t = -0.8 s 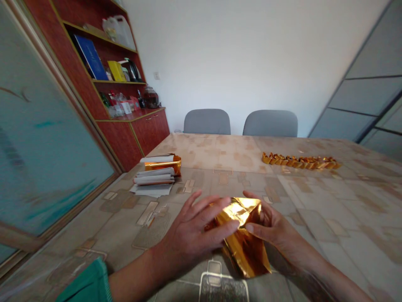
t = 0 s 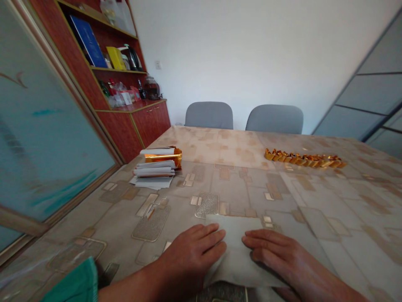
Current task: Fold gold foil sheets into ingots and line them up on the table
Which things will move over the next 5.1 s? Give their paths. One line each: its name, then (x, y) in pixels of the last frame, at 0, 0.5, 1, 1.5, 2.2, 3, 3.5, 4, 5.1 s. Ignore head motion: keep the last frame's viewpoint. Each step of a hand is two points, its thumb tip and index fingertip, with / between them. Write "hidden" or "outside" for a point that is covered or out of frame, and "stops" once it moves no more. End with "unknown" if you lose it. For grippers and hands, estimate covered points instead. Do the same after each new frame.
gold foil sheet with white backing: (237, 247) (232, 237) (235, 232) (235, 232) (235, 231) (237, 230) (235, 231) (235, 221) (231, 218)
left hand: (216, 264)/(227, 250) (223, 259)/(216, 250) (218, 230)/(219, 215) (215, 229)/(222, 208) outside/(252, 247) outside/(250, 244) (205, 300)/(225, 244) (221, 271)/(228, 237) (215, 223)/(212, 225)
right hand: (275, 282)/(248, 264) (259, 265)/(251, 266) (249, 229)/(251, 236) (251, 223)/(255, 232) (249, 222)/(258, 233) (253, 288)/(245, 247) (263, 288)/(252, 253) (231, 253)/(220, 239) (232, 230)/(230, 239)

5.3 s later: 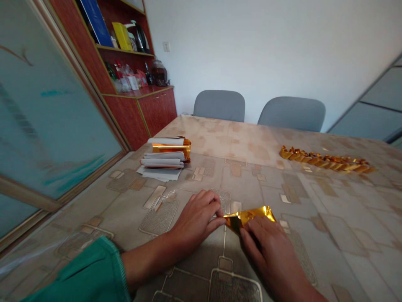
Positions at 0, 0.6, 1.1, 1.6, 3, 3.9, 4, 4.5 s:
gold foil sheet with white backing: (244, 219) (244, 219) (245, 218) (248, 217) (240, 223) (243, 236) (243, 239) (243, 265)
left hand: (225, 221)/(221, 220) (223, 219)/(219, 218) (233, 225)/(237, 219) (233, 291)/(245, 229) (232, 301)/(247, 241) (237, 238)/(244, 226) (236, 237)/(246, 230) (243, 267)/(243, 259)
right hand: (244, 228)/(245, 242) (243, 225)/(245, 237) (240, 223)/(248, 236) (243, 226)/(243, 234) (247, 223)/(239, 204) (257, 283)/(248, 279) (259, 271)/(248, 274) (248, 254)/(241, 254)

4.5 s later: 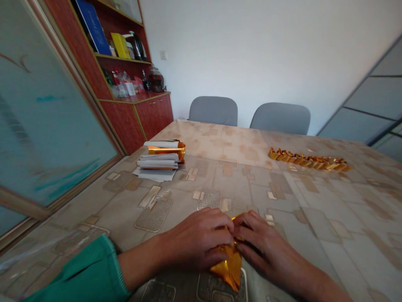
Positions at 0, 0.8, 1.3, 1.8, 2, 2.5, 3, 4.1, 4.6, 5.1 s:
gold foil sheet with white backing: (231, 254) (227, 232) (225, 231) (222, 231) (222, 230) (225, 228) (225, 230) (229, 229) (231, 233) (232, 233)
left hand: (230, 256)/(230, 248) (218, 236)/(216, 237) (211, 253)/(219, 252) (206, 241)/(204, 244) (208, 237)/(205, 240) (222, 253)/(225, 248) (207, 260)/(221, 250) (223, 237)/(225, 220) (223, 236)/(228, 217) (222, 229)/(219, 239)
right hand: (235, 244)/(229, 245) (237, 238)/(231, 235) (231, 246)/(230, 250) (228, 232)/(231, 240) (228, 233)/(231, 239) (229, 233)/(234, 237) (233, 235)/(233, 239) (238, 219)/(234, 222) (242, 221)/(241, 226) (246, 237)/(247, 248)

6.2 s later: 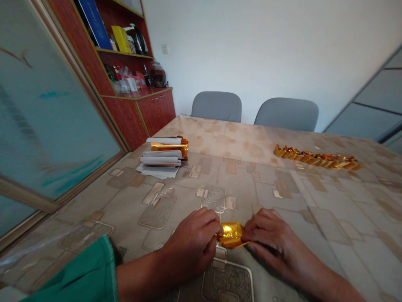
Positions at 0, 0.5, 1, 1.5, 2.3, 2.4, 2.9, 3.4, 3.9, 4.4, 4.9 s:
left hand: (214, 235)/(223, 240) (224, 242)/(221, 242) (224, 248)/(234, 240) (223, 252)/(234, 239) (220, 251)/(236, 240) (221, 251)/(236, 240) (221, 272)/(237, 240) (221, 272)/(237, 240) (222, 272)/(237, 240) (215, 282)/(234, 240) (207, 277)/(230, 240)
right hand: (245, 243)/(242, 250) (240, 227)/(241, 230) (240, 226)/(242, 230) (238, 225)/(242, 229) (239, 219)/(242, 226) (239, 218)/(241, 221) (240, 220)/(242, 227) (250, 241)/(243, 223) (244, 258)/(240, 228) (251, 268)/(240, 235) (249, 268)/(238, 235)

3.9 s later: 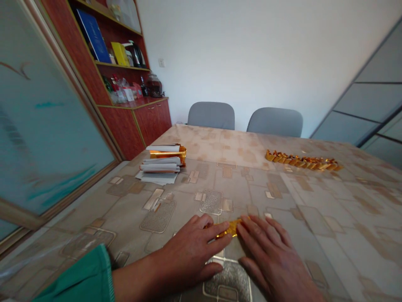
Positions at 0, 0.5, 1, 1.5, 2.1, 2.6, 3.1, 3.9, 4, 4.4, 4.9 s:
gold foil sheet with white backing: (232, 228) (231, 228) (230, 229) (230, 228) (226, 231) (225, 234) (226, 231) (227, 217) (228, 216) (228, 215) (232, 238)
left hand: (221, 271)/(234, 239) (214, 281)/(231, 239) (207, 277)/(227, 239) (224, 239)/(219, 240) (227, 238)/(223, 229) (224, 242)/(221, 232) (227, 230)/(226, 237) (223, 213)/(222, 220) (223, 213)/(223, 221) (222, 212)/(220, 220) (232, 243)/(231, 245)
right hand: (241, 255)/(236, 228) (248, 266)/(236, 234) (246, 266)/(234, 234) (244, 251)/(232, 234) (233, 228)/(231, 230) (226, 230)/(223, 232) (229, 228)/(232, 234) (234, 221)/(236, 238) (236, 217)/(237, 239) (245, 215)/(230, 217) (231, 231)/(232, 240)

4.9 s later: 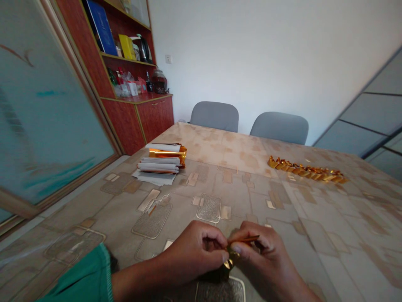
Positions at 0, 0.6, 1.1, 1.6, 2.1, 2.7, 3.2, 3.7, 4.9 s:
gold foil sheet with white backing: (230, 252) (231, 253) (232, 257) (226, 235) (225, 232) (224, 226) (223, 226) stops
left hand: (229, 257)/(228, 258) (236, 254)/(226, 265) (239, 259)/(225, 258) (231, 233)/(225, 232) (229, 231)/(222, 228) (232, 231)/(229, 236) (234, 235)/(232, 238) (233, 235)/(234, 243) (229, 224)/(224, 219)
right hand: (229, 244)/(229, 254) (235, 238)/(238, 251) (236, 237)/(239, 254) (235, 247)/(224, 237) (233, 253)/(224, 242) (234, 236)/(235, 248) (231, 237)/(234, 250) (232, 233)/(237, 245) (237, 230)/(237, 241)

